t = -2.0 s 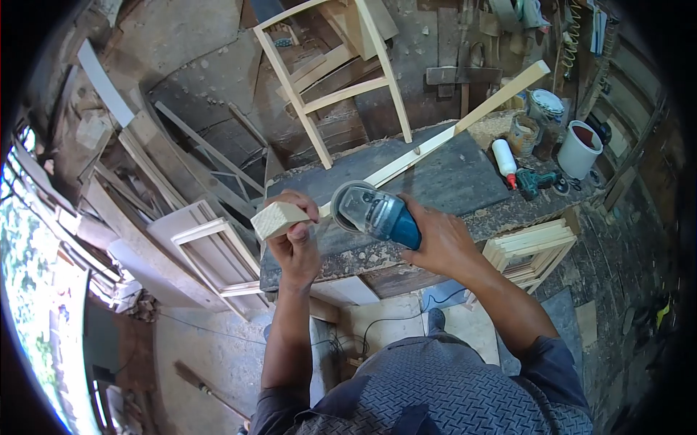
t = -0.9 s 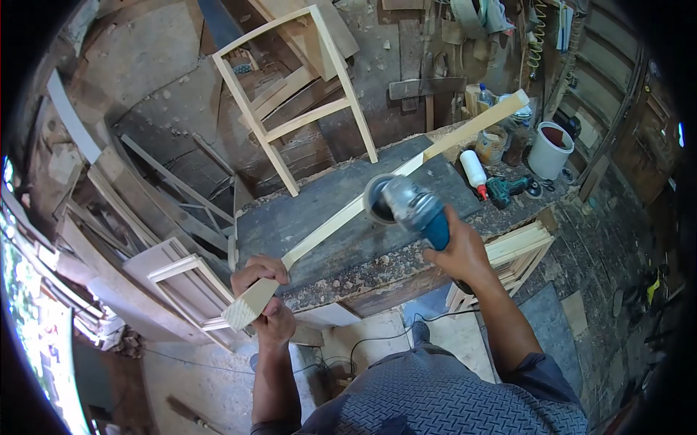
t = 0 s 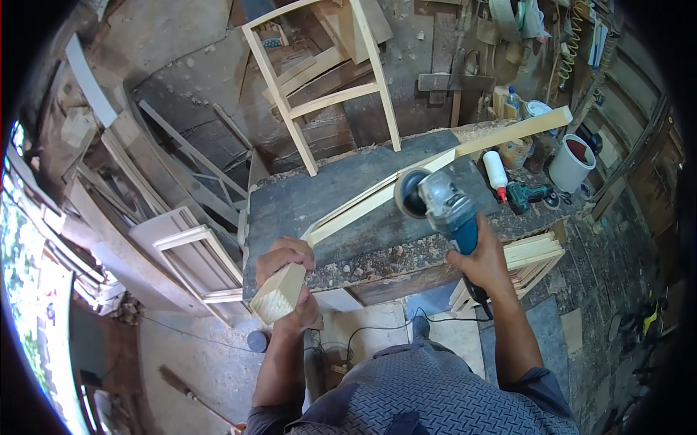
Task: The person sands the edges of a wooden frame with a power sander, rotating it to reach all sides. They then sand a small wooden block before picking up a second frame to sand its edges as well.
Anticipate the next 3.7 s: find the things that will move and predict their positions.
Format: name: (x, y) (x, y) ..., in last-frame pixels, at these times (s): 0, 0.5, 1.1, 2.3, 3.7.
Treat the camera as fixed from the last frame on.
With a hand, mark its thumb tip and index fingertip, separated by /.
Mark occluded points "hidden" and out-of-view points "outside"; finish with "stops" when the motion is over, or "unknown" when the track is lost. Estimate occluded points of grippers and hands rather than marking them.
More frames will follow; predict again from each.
blue and silver power sander: (450, 214) (389, 245) (497, 224) (486, 220) (481, 212)
pale wooden frame with crossbar: (377, 197) (379, 198) (332, 152) (332, 125) (323, 97)
left hand: (310, 297)/(293, 252) (307, 286)/(294, 253) (264, 169)/(222, 161) (401, 114)/(419, 103) (262, 109)/(253, 112)
right hand: (451, 253)/(475, 209) (413, 286)/(417, 224) (490, 258)/(504, 224) (481, 242)/(489, 222) (478, 239)/(485, 219)

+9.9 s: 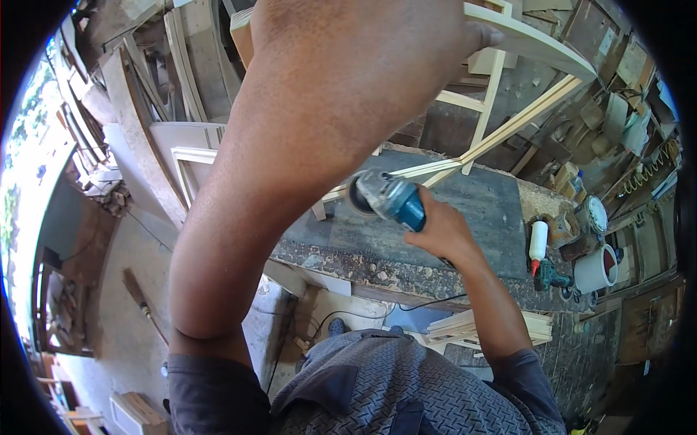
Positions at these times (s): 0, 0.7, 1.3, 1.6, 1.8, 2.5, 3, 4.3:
blue and silver power sander: (394, 200) (445, 186) (477, 244) (487, 265) (480, 254) (415, 218) (416, 232) (469, 388)
pale wooden frame with crossbar: (430, 141) (581, 248) (226, 201) (183, 196) (133, 211) (151, 217) (192, 193) hidden
pale wooden frame with crossbar: (457, 87) (457, 87) (457, 87) (457, 87) (457, 87) (457, 87) (457, 87) (439, 73)
left hand: (506, 35)/(430, 21) (475, 34)/(402, 6) unknown
right hand: (410, 241)/(419, 189) (447, 220)/(461, 180) unknown

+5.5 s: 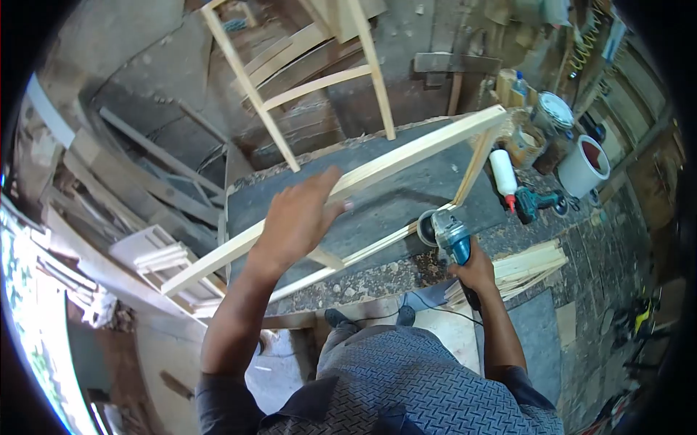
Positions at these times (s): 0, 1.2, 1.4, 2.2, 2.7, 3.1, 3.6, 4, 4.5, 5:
blue and silver power sander: (452, 238) (363, 258) (376, 256) (454, 221) (406, 246) (368, 260) (406, 250) (445, 257) (314, 283) (270, 299)
pale wooden frame with crossbar: (343, 223) (319, 236) (334, 228) (342, 219) (331, 227) (327, 231) (332, 231) (300, 243) (276, 231) (277, 237)
left hand: (350, 205)/(336, 177) (294, 240)/(273, 233) (294, 241)/(270, 238) (296, 241)/(270, 240) (293, 241)/(269, 238) (293, 242)/(269, 240) (293, 242)/(272, 239) (235, 271)/(220, 257) (208, 238)/(211, 221) (206, 247)/(208, 238)
right hand: (453, 267)/(470, 235) (376, 284)/(384, 245) (392, 282)/(400, 244) (452, 245)/(474, 216) (412, 277)/(430, 243) (379, 286)/(387, 251) (419, 279)/(428, 242) (442, 281)/(457, 257) (319, 312)/(332, 280) (271, 310)/(274, 279)

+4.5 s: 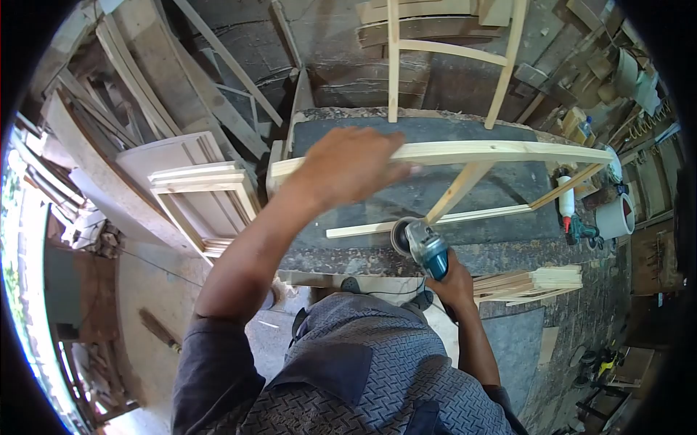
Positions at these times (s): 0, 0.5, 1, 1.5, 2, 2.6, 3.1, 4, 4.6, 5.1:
blue and silver power sander: (427, 249) (360, 257) (416, 247) (398, 251) (359, 258) (418, 240) (400, 267) (545, 300) (462, 230) (502, 226)
pale wooden frame with crossbar: (463, 187) (426, 190) (433, 187) (432, 187) (436, 185) (456, 180) (507, 188) (576, 166) (555, 171) (543, 163)
left hand: (420, 170)/(396, 145) (410, 181)/(392, 168) (415, 179)/(396, 166) (412, 179)/(394, 166) (415, 177)/(394, 165) (417, 177)/(394, 161) (440, 155)/(418, 129) (598, 179)/(576, 145) (559, 190)/(535, 152) (556, 176)/(528, 148)
right hand: (428, 282)/(446, 249) (359, 270)/(370, 235) (404, 268)/(433, 239) (390, 267)/(417, 235) (358, 275)/(372, 239) (409, 267)/(440, 240) (415, 297)/(422, 258) (532, 323)/(538, 303) (462, 262)/(475, 231) (492, 250)/(508, 236)

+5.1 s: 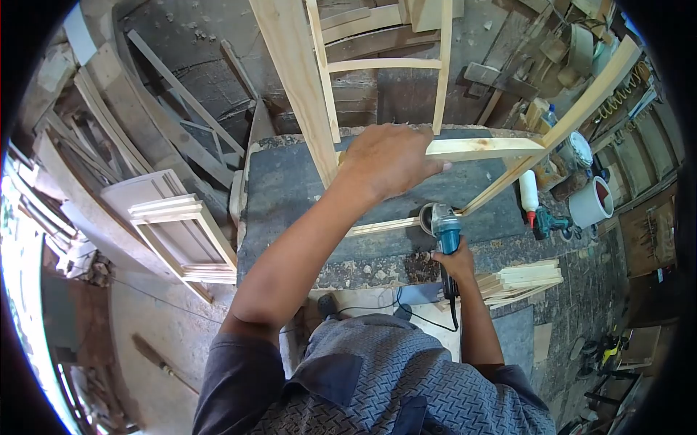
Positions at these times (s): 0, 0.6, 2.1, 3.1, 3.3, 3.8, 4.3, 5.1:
blue and silver power sander: (445, 231) (381, 239) (434, 229) (494, 288) (515, 295) (531, 352) (442, 390) (547, 345)
pale wooden frame with crossbar: (436, 158) (433, 161) (436, 154) (482, 181) (524, 214) (548, 429) outside outside
left hand: (449, 168)/(420, 146) (448, 170)/(418, 149) (449, 165)/(417, 141) outside unknown
right hand: (435, 256)/(455, 239) (384, 269)/(398, 241) (430, 257)/(445, 238) (476, 320)/(494, 298) (497, 328)/(515, 301) (505, 391)/(531, 352) (445, 426)/(479, 383) (516, 386)/(548, 350)

